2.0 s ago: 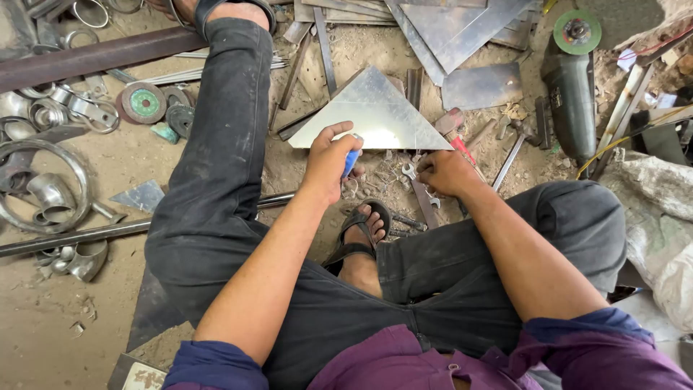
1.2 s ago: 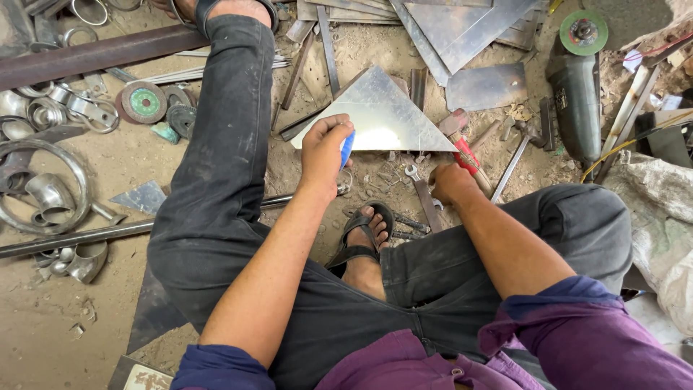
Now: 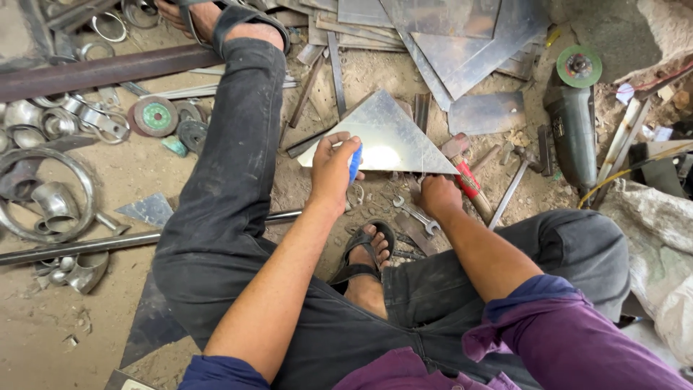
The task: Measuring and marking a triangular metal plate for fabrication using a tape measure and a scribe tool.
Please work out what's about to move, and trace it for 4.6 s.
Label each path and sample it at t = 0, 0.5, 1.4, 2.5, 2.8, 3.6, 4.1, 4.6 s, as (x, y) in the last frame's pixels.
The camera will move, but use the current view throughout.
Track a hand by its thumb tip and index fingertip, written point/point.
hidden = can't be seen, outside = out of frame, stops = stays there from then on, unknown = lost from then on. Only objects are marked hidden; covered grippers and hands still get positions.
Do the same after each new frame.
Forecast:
triangular metal plate: (380, 140) (380, 140) (380, 140) (372, 146) (378, 150) (374, 156) stops
blue tape measure: (355, 163) (351, 160) (386, 188) (286, 183) (286, 184) (287, 187) (282, 192) (282, 193)
flat steel scribe blade: hidden hidden (409, 162) (425, 136) (431, 145) stops
left hand: (355, 141)/(350, 136) (349, 139)/(345, 137) (400, 195)/(386, 165) (294, 168)/(286, 162) (293, 165)/(287, 162) (297, 175)/(294, 172) (291, 182)/(293, 177) (292, 183)/(297, 181)
right hand: (418, 198)/(428, 190) (421, 199)/(425, 196) (404, 179)/(398, 176) (406, 161)/(433, 140) (412, 165)/(432, 139) (406, 170)/(424, 145) (405, 170)/(425, 145) (407, 169)/(431, 150)

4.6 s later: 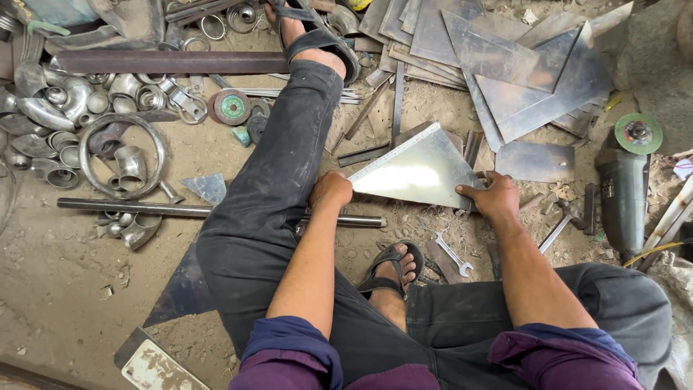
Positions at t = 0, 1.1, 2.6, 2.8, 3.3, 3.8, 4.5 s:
triangular metal plate: (423, 172) (441, 169) stops
flat steel scribe blade: (481, 178) (381, 183) (375, 185) stops
right hand: (455, 192)/(481, 178) (385, 190)/(381, 181) stops

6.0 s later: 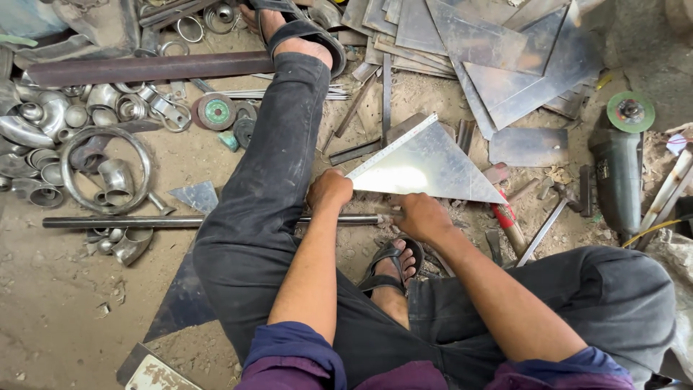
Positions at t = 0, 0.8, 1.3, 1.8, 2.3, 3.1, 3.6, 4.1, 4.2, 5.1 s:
flat steel scribe blade: (398, 210) (409, 178) (408, 188) (409, 182) (408, 175) (406, 181) (404, 187) (418, 193) (419, 193) (482, 185)
right hand: (393, 221)/(391, 206) (374, 188)/(365, 177) (374, 193)/(365, 180) (376, 190)/(364, 179) (376, 187)/(362, 180) (372, 192)/(360, 183) (372, 196)/(360, 182) (396, 205)/(387, 185) (393, 206)/(390, 186) (469, 190)/(487, 174)

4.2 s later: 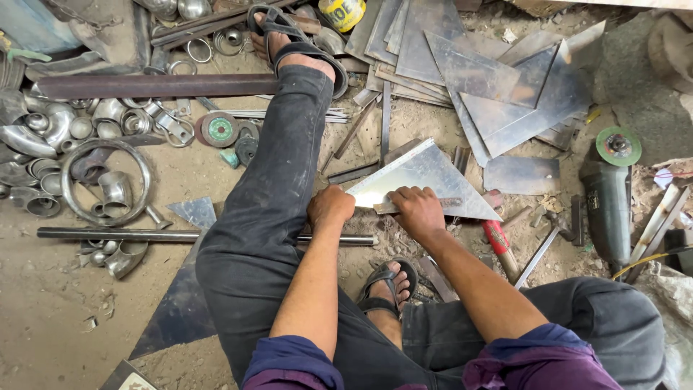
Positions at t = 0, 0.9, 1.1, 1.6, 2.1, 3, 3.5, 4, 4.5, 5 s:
flat steel scribe blade: (419, 205) (481, 198) (482, 199) (461, 211) (456, 231) (452, 233) (454, 233) (452, 234) (455, 218) (441, 217)
left hand: (344, 199)/(341, 195) (345, 196)/(343, 189) (343, 195)/(344, 190) (343, 195)/(345, 189) (344, 194)/(346, 189) (345, 195)/(348, 192) (353, 196)/(358, 195) (354, 194)/(357, 192) stops
right hand: (394, 216)/(391, 197) (468, 202)/(486, 188) (470, 203)/(485, 191) (455, 221)/(467, 208) (443, 246)/(469, 201) (445, 242)/(471, 199) (447, 242)/(473, 198) (444, 244)/(470, 200) (448, 227)/(471, 184) (440, 226)/(451, 183)

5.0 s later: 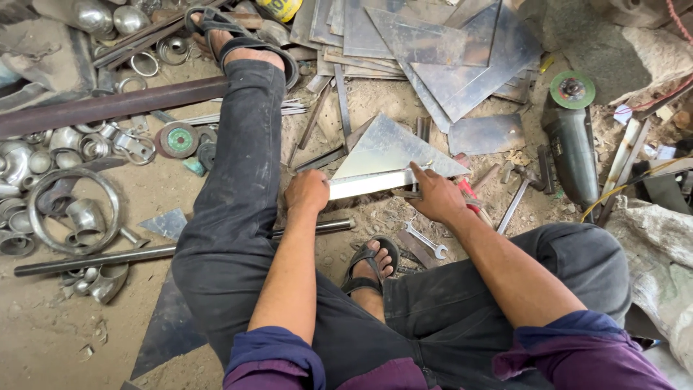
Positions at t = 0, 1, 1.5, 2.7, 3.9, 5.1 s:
flat steel scribe blade: (409, 194) (418, 176) (417, 179) (433, 204) stops
right hand: (410, 202)/(414, 159) (423, 184)/(424, 166) (424, 189)/(426, 155) (405, 215)/(408, 207) stops

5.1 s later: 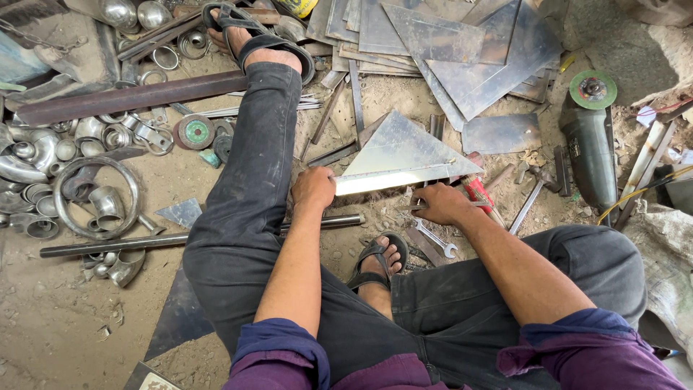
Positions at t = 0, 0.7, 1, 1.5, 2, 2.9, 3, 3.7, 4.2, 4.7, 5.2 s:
triangular metal plate: (401, 154) (401, 154) (399, 154) (396, 160) (394, 152) (388, 160) (388, 159) (383, 153) stops
blue tape measure: (314, 187) (314, 187) (313, 188) (316, 174) (348, 182) (364, 208) (366, 205) (344, 203) (344, 215) (340, 221) (339, 221)
flat steel scribe blade: (446, 205) (447, 197) (474, 161) (455, 172) (437, 190) (413, 200) (411, 201) (387, 203) (390, 193) (394, 187) (393, 187)
left hand: (331, 181)/(334, 180) (331, 181)/(334, 180) (332, 179)/(333, 178) (332, 163)/(331, 161) (363, 170)/(360, 169) (371, 189)/(371, 193) (373, 185)/(375, 190) (356, 192)/(354, 193) (352, 202)/(349, 201) (351, 213)/(347, 211) (351, 212)/(345, 211)
right hand: (415, 216)/(417, 206) (418, 199)/(425, 198) (467, 165)/(470, 157) (452, 188)/(460, 168) (429, 202)/(451, 189) (413, 209)/(420, 206) (412, 211)/(419, 205) (381, 211)/(386, 210) (384, 202)/(385, 203) stops

